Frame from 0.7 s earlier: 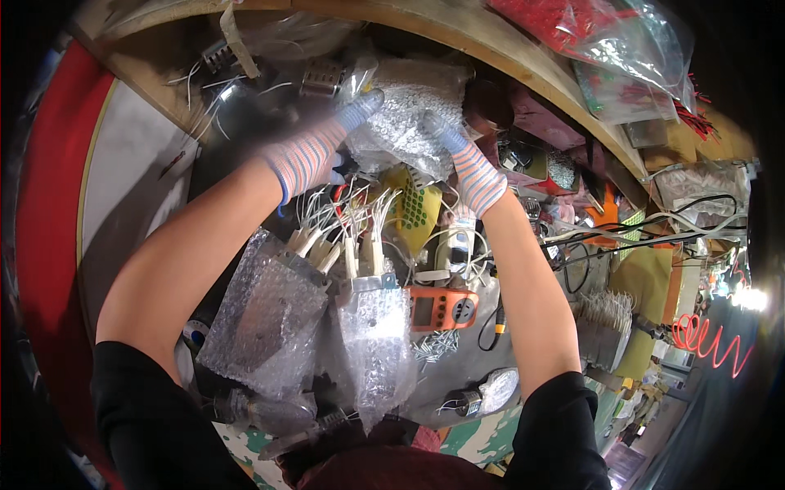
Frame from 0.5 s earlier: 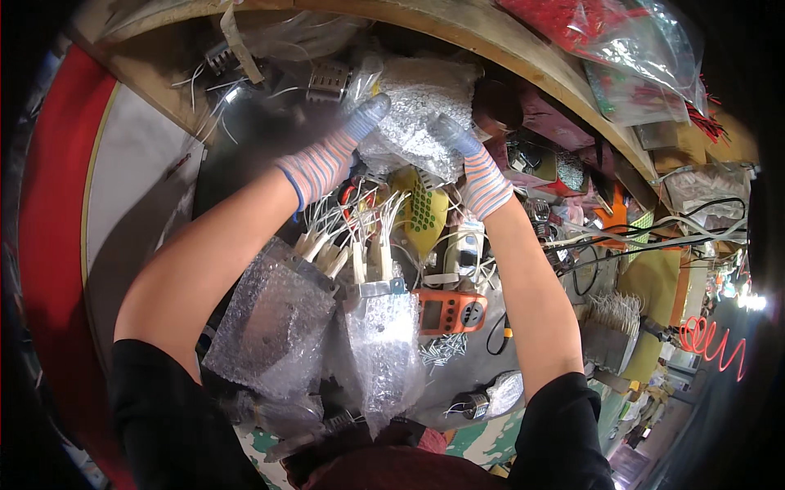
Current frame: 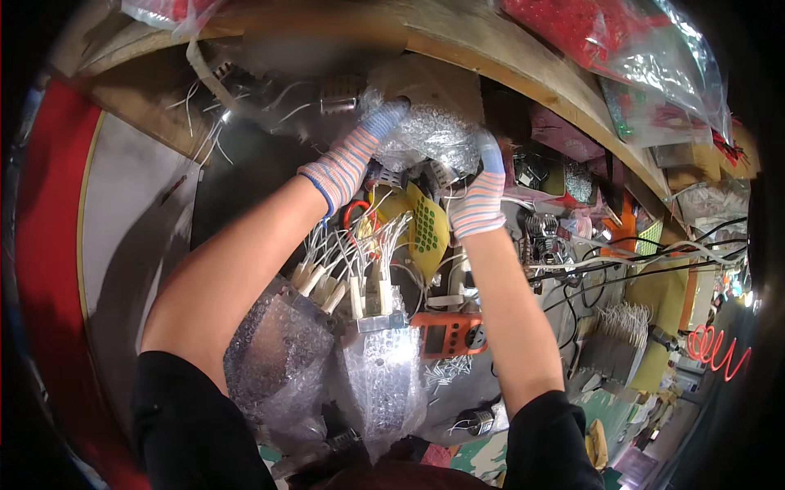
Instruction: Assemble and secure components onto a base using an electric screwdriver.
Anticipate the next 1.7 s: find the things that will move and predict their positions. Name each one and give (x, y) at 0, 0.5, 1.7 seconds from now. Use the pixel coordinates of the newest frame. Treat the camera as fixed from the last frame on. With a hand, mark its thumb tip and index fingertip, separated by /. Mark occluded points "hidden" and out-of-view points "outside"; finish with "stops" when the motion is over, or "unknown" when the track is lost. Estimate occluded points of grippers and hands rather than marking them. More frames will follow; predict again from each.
bundle of bubble wrap bags: (426, 116) (438, 109) (415, 78)
left hand: (398, 107)/(407, 125) (408, 117)/(416, 117) (390, 61)/(414, 88)
right hand: (471, 134)/(452, 121) (474, 134)/(440, 140) (495, 163)/(510, 159)

